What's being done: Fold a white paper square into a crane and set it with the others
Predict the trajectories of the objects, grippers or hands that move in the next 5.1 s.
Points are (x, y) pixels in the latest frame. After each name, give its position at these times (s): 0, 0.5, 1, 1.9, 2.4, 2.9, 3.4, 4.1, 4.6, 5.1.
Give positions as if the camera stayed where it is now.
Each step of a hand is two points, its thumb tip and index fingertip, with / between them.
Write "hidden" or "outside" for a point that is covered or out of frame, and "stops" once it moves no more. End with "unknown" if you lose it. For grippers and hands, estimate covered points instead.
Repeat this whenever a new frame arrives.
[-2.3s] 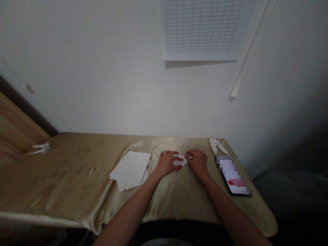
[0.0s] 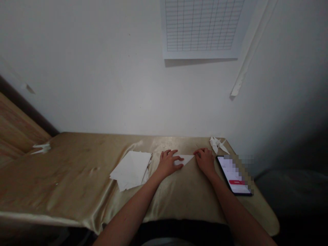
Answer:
right hand: (198, 154)/(195, 154) (193, 158)/(194, 155) (188, 163)/(191, 155) (191, 160)/(191, 155) (186, 164)/(190, 155) (185, 165)/(189, 156) (192, 159)/(193, 155) (197, 155)/(195, 154) (195, 156)/(195, 154) (187, 164)/(189, 155)

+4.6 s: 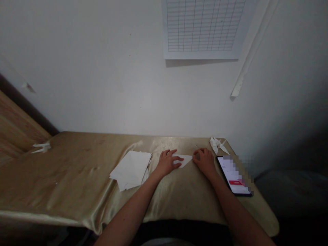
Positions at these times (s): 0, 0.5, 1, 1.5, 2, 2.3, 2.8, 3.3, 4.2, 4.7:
folded white paper: (183, 161) (183, 160) (183, 160) (184, 160) (184, 160) (183, 161) (183, 160) (183, 161) (181, 159) (181, 154)
left hand: (180, 165)/(182, 160) (180, 165)/(182, 160) (180, 165)/(182, 160) (180, 165)/(182, 160) (180, 165)/(182, 160) (180, 165)/(182, 160) (180, 165)/(182, 160) (180, 171)/(182, 161) (180, 165)/(180, 160) (176, 155)/(175, 155)
right hand: (195, 156)/(195, 154) (186, 164)/(189, 155) (184, 165)/(188, 156) (192, 159)/(191, 156) (195, 157)/(194, 155) (196, 157)/(194, 155) (196, 156)/(195, 154) (198, 156)/(194, 155) (189, 162)/(187, 157) (193, 155)/(190, 155)

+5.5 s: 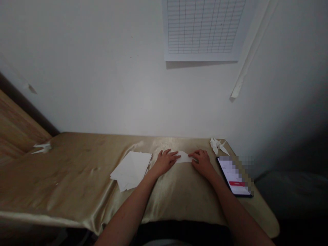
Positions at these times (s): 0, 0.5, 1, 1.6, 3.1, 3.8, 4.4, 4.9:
right hand: (194, 160)/(189, 156) (190, 160)/(188, 154) (190, 160)/(186, 154) (194, 156)/(194, 152) (190, 158)/(188, 157) (187, 153)/(186, 154) stops

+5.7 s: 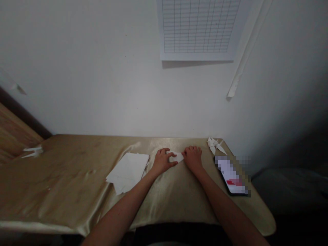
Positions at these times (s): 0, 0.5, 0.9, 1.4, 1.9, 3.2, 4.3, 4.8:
right hand: (184, 153)/(185, 153) (183, 152)/(185, 152) (183, 152)/(183, 151) (183, 152)/(183, 151) (183, 151)/(183, 150) (188, 154)/(187, 149) (190, 151)/(189, 150) (188, 154)/(188, 150)

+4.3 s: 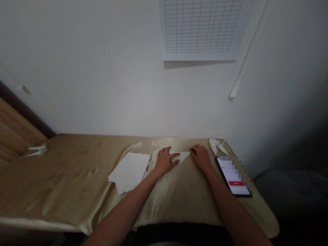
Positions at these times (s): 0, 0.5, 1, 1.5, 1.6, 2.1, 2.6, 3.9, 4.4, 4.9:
right hand: (192, 151)/(190, 150) (190, 154)/(190, 150) (185, 159)/(188, 150) (181, 162)/(187, 151) (181, 162)/(187, 151) (184, 159)/(187, 151) (184, 160)/(187, 150) (192, 152)/(190, 150) (188, 156)/(188, 150) (182, 163)/(185, 151)

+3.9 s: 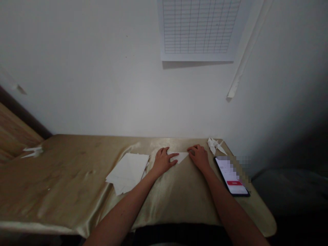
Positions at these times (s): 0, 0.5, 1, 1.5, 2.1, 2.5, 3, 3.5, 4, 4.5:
folded white paper: (180, 157) (179, 157) (179, 157) (179, 157) (180, 157) (180, 157) (179, 156) (178, 158) (179, 150) (179, 151)
right hand: (191, 152)/(188, 150) (187, 156)/(187, 151) (180, 163)/(184, 151) (179, 162)/(184, 151) (186, 155)/(186, 151) (191, 151)/(188, 149) (191, 151)/(186, 149) (184, 155)/(180, 152) (184, 151)/(185, 152) (181, 154)/(180, 154)

